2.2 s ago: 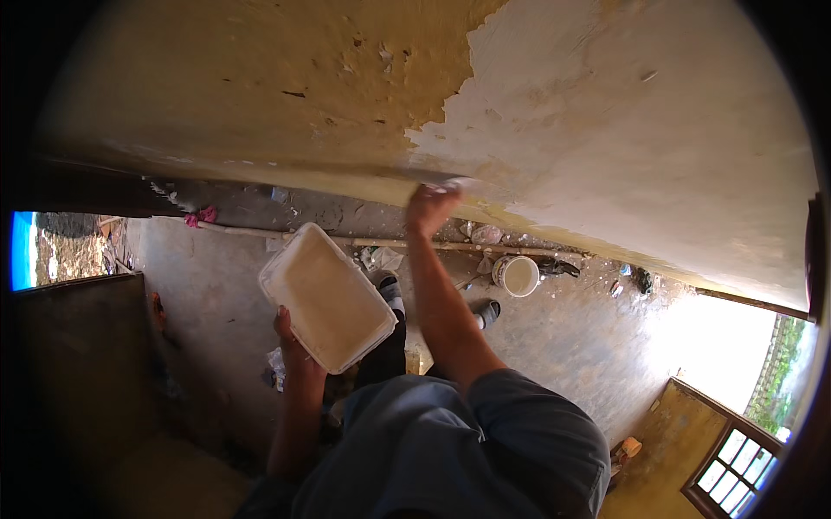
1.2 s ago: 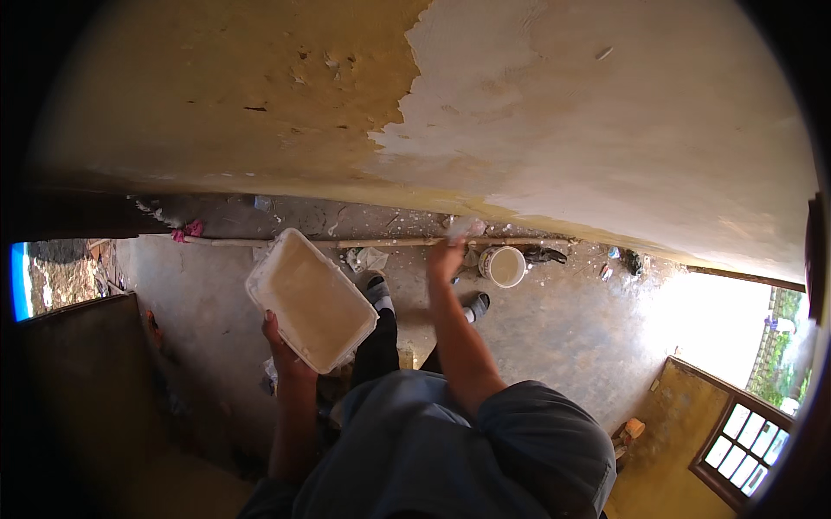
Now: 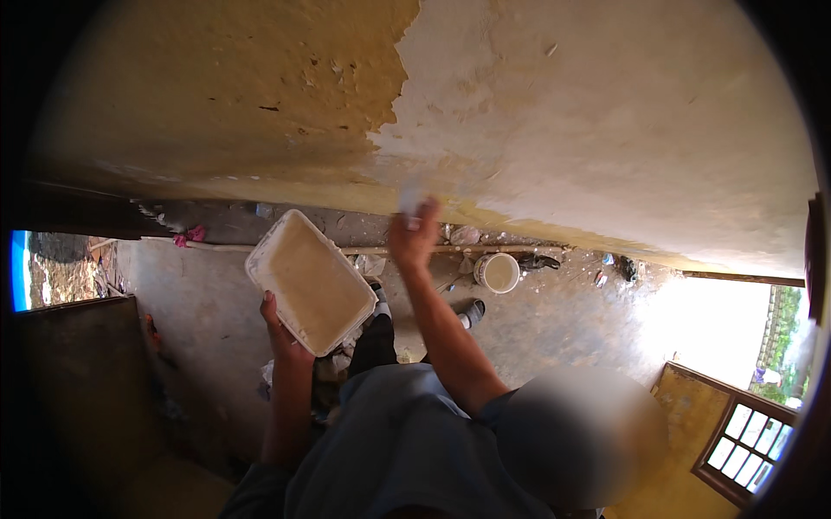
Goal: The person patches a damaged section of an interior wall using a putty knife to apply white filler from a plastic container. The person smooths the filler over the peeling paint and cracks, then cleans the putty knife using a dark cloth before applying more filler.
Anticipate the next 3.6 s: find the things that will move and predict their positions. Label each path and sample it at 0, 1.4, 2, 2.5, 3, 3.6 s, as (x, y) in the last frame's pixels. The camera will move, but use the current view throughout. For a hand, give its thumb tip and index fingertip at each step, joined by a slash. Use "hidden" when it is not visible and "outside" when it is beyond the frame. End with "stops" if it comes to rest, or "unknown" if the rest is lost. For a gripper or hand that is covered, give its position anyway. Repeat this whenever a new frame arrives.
white rectangular plastic container: (312, 282) hidden (322, 283) (323, 287) (337, 281) (363, 278)
wide putty knife: (412, 202) (428, 199) (442, 170) (457, 172) (464, 220) (494, 156)
right hand: (407, 213)/(421, 197) (426, 210)/(437, 198) (435, 164)/(446, 166) (463, 189)/(456, 187) (462, 228)/(464, 219) (500, 146)/(499, 152)

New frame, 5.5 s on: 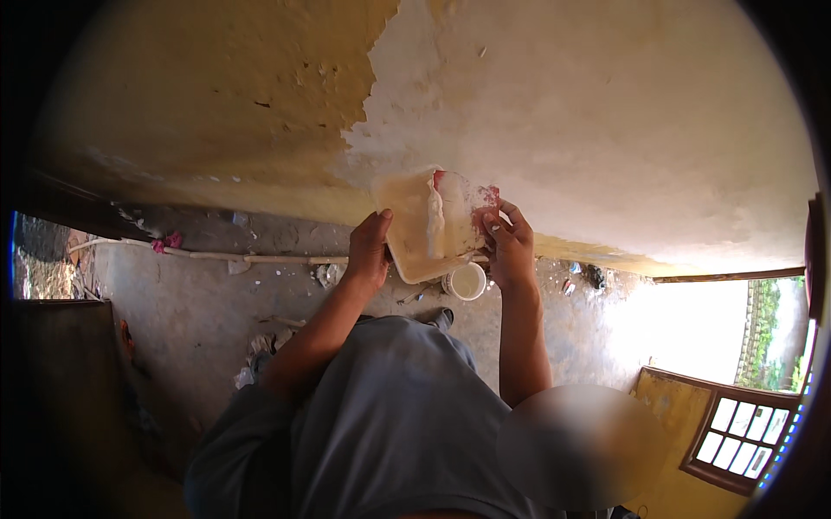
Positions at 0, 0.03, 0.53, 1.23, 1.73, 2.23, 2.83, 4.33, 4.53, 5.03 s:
white rectangular plastic container: (421, 228) (417, 223) (296, 200) (270, 248) (278, 258) (289, 261) (293, 258) (274, 263) (258, 265) (243, 267)
wide putty knife: (464, 213) (465, 212) (431, 187) (378, 93) (375, 167) (427, 90) outside (417, 157) (431, 168) (391, 167)
left hand: (390, 210)/(403, 209) (384, 207)/(400, 207) (256, 212)/(273, 197) (236, 260)/(250, 244) (242, 270)/(256, 256) (253, 273)/(268, 258) (257, 270)/(272, 254) (235, 274)/(253, 255) (219, 279)/(239, 260) (204, 283)/(223, 262)
right hand: (486, 216)/(488, 202) (487, 218)/(489, 206) (440, 207)/(434, 200) (405, 102)/(393, 100) (383, 172)/(374, 169) (444, 127)/(431, 120) (545, 1)/outside (424, 167)/(417, 164) (421, 183)/(426, 174) (381, 180)/(389, 173)

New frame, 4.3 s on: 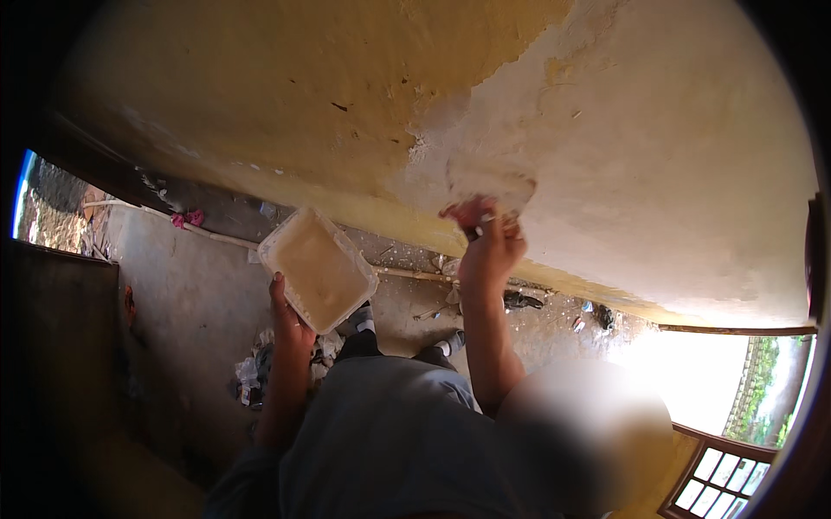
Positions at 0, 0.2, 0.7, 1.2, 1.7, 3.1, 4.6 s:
white rectangular plastic container: (318, 270) (301, 269) (286, 269) (293, 267) (299, 265) (340, 260) (336, 262)
wide putty knife: (488, 195) (490, 203) (452, 195) (414, 209) (365, 216) (522, 168) (605, 122)
left hand: (277, 275)/(296, 257) (260, 278)/(279, 260) (243, 279)/(263, 259) unknown
right hand: (494, 205)/(486, 201) (479, 216)/(484, 208) (441, 206)/(449, 201) (411, 218)/(418, 207) (373, 230)/(371, 222) (515, 188)/(508, 182) (560, 141)/(584, 115)

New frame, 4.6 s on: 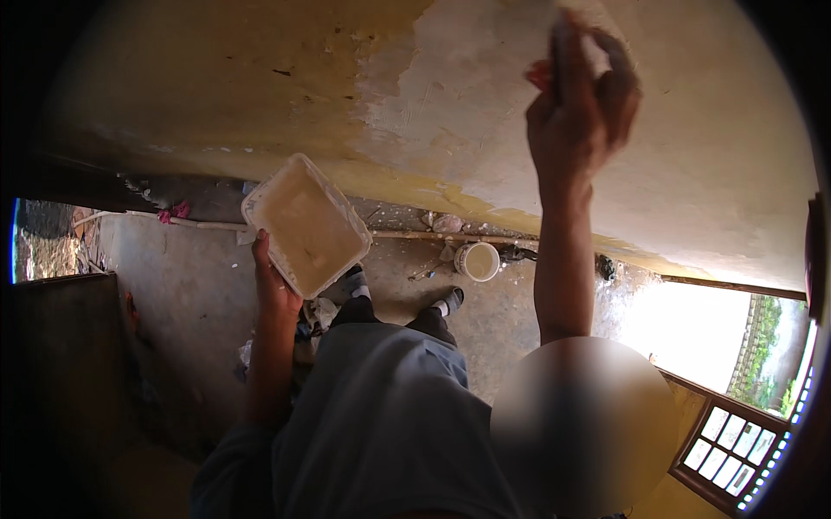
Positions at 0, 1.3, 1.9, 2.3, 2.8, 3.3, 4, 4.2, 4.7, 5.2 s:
white rectangular plastic container: (306, 226) (330, 243) (344, 249) (340, 245) (350, 247) (355, 250) (373, 246) (365, 245) (341, 249) (328, 254)
wide putty knife: (580, 39) (382, 149) (547, 165) (371, 89) (545, 162) (517, 97) (431, 6) (636, 107) (451, 208) (489, 174)
left hand: (261, 233)/(285, 214) (285, 259)/(305, 234) (298, 259)/(319, 235) (294, 254)/(314, 231) (305, 255)/(324, 234) (311, 257)/(331, 235) (327, 250)/(351, 230) (319, 253)/(344, 231) (295, 261)/(316, 238) (283, 266)/(306, 241)
right hand: (531, 65)/(553, 31) (407, 191)/(399, 180) (544, 194)/(538, 181) (398, 140)/(393, 129) (542, 199)/(539, 179) (528, 147)/(521, 132) (486, 69)/(481, 51) (632, 152)/(630, 134) (461, 210)/(460, 212) (484, 181)/(482, 183)

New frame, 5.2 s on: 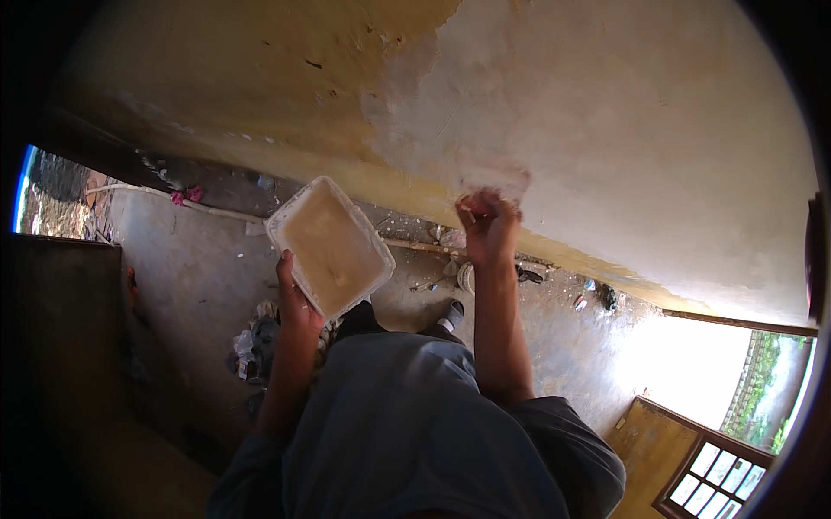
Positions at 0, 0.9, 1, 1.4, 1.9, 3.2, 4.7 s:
wide putty knife: (493, 186) (446, 132) (482, 122) (486, 146) (497, 176) (430, 185) (425, 195)
right hand: (488, 192)/(486, 194) (457, 127)/(448, 125) (477, 136)/(469, 131) (495, 142)/(485, 143) (499, 172)/(492, 173) (424, 190)/(419, 189) (418, 203)/(414, 201)

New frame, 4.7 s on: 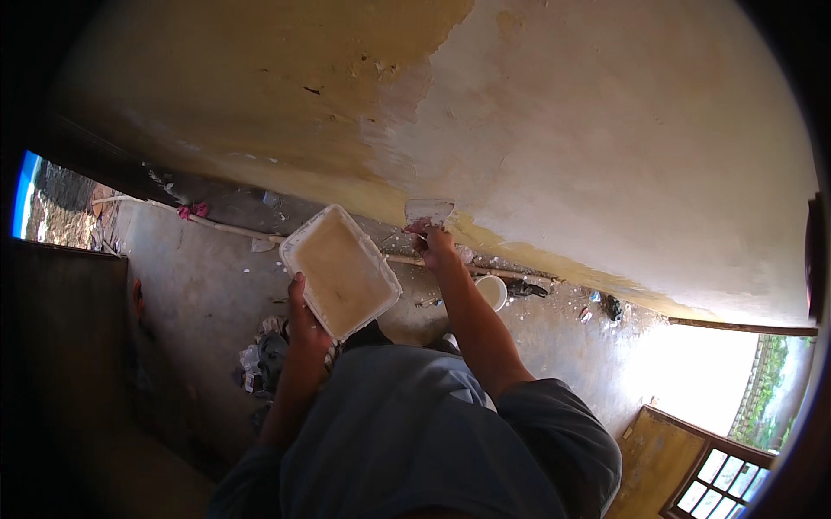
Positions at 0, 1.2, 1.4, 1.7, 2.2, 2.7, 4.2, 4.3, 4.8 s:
white rectangular plastic container: (340, 272) (330, 276) (334, 273) (349, 273) (441, 260) (473, 255) (476, 256) (469, 250) (356, 224)
wide putty knife: (428, 215) (415, 159) (442, 205) (474, 161) (478, 240) (492, 237) (496, 250) (518, 243) (505, 231)
left hand: (297, 276)/(321, 259) (289, 279)/(311, 264) (293, 277)/(315, 260) (308, 271)/(332, 255) (412, 242)/(426, 242) (452, 235)/(460, 230) (454, 236)/(460, 236) (438, 228)/(448, 229) (316, 226)/(340, 211)
right hand: (422, 223)/(418, 221) (406, 170)/(400, 169) (437, 219)/(431, 214) (474, 158)/(461, 154) (497, 239)/(507, 233) (504, 235)/(512, 227) (513, 239)/(512, 245) (542, 235)/(535, 237) (513, 245)/(508, 245)

